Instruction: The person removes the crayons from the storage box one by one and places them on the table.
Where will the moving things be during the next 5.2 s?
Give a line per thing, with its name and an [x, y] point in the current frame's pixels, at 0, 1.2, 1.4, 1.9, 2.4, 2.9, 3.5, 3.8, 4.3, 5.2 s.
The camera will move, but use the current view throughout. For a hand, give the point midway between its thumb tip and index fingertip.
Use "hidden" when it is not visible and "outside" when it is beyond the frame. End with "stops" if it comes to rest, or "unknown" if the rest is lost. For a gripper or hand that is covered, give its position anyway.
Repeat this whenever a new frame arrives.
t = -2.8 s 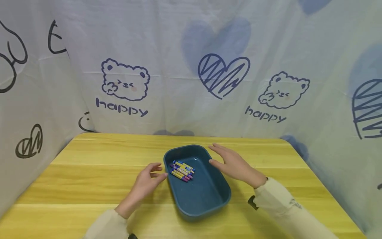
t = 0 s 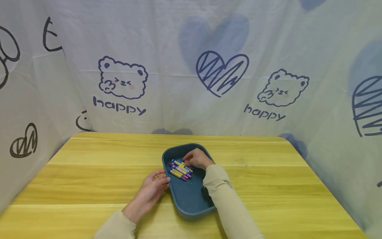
blue crayon with yellow wrapper: [183, 164] [183, 156] [184, 155] [186, 149] [195, 139] [213, 136] [226, 150] [226, 156] [226, 160] [224, 162]
right hand: [183, 160] [181, 153] [181, 151] [184, 146] [190, 135] [208, 132] [221, 145] [221, 151] [221, 155] [219, 156]

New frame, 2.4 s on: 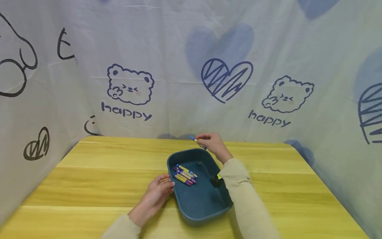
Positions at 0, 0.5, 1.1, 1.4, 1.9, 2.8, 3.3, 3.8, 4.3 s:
blue crayon with yellow wrapper: [199, 143] [217, 141] [231, 155] [230, 161] [230, 166] stops
right hand: [195, 139] [213, 137] [225, 150] [225, 156] [225, 160] [223, 162] [225, 152] [215, 145] [199, 144]

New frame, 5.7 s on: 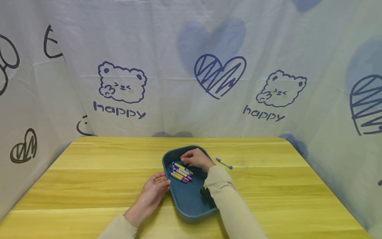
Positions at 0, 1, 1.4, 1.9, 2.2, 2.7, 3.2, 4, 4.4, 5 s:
blue crayon with yellow wrapper: [181, 167] [182, 167] [183, 166] [184, 163] [184, 162] [182, 159] [182, 152] [207, 135] [220, 143] [231, 156]
right hand: [181, 157] [181, 163] [182, 162] [183, 160] [183, 159] [181, 157] [181, 149] [203, 134] [216, 140] [227, 153]

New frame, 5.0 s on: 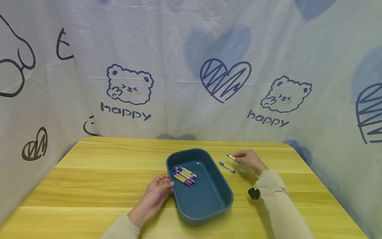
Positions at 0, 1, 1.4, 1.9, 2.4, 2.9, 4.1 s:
blue crayon with yellow wrapper: [235, 159] [237, 167] stops
right hand: [230, 156] [232, 164] [233, 163] [229, 149] [217, 140] [198, 144] [184, 162]

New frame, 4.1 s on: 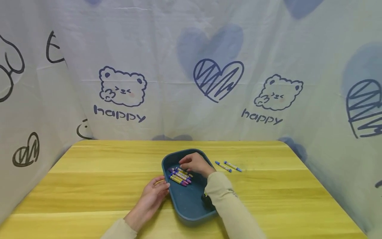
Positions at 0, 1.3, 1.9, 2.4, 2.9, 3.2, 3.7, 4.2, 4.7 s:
dark blue crayon with yellow wrapper: [181, 173] [181, 173] [182, 171] [182, 167] [184, 155] [190, 143] [216, 135] [232, 148] [239, 159]
right hand: [180, 163] [180, 170] [179, 166] [179, 163] [181, 151] [188, 140] [211, 132] [226, 144] [233, 155]

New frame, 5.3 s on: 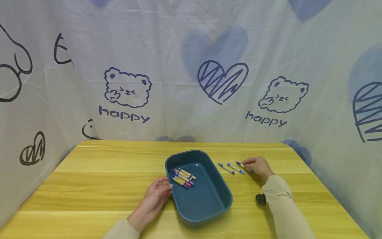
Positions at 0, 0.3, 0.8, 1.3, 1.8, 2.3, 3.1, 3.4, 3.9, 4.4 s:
right hand: [239, 163] [238, 163] [239, 160] [232, 150] [214, 146] [192, 147] [184, 161] [183, 164] [181, 169] [181, 175]

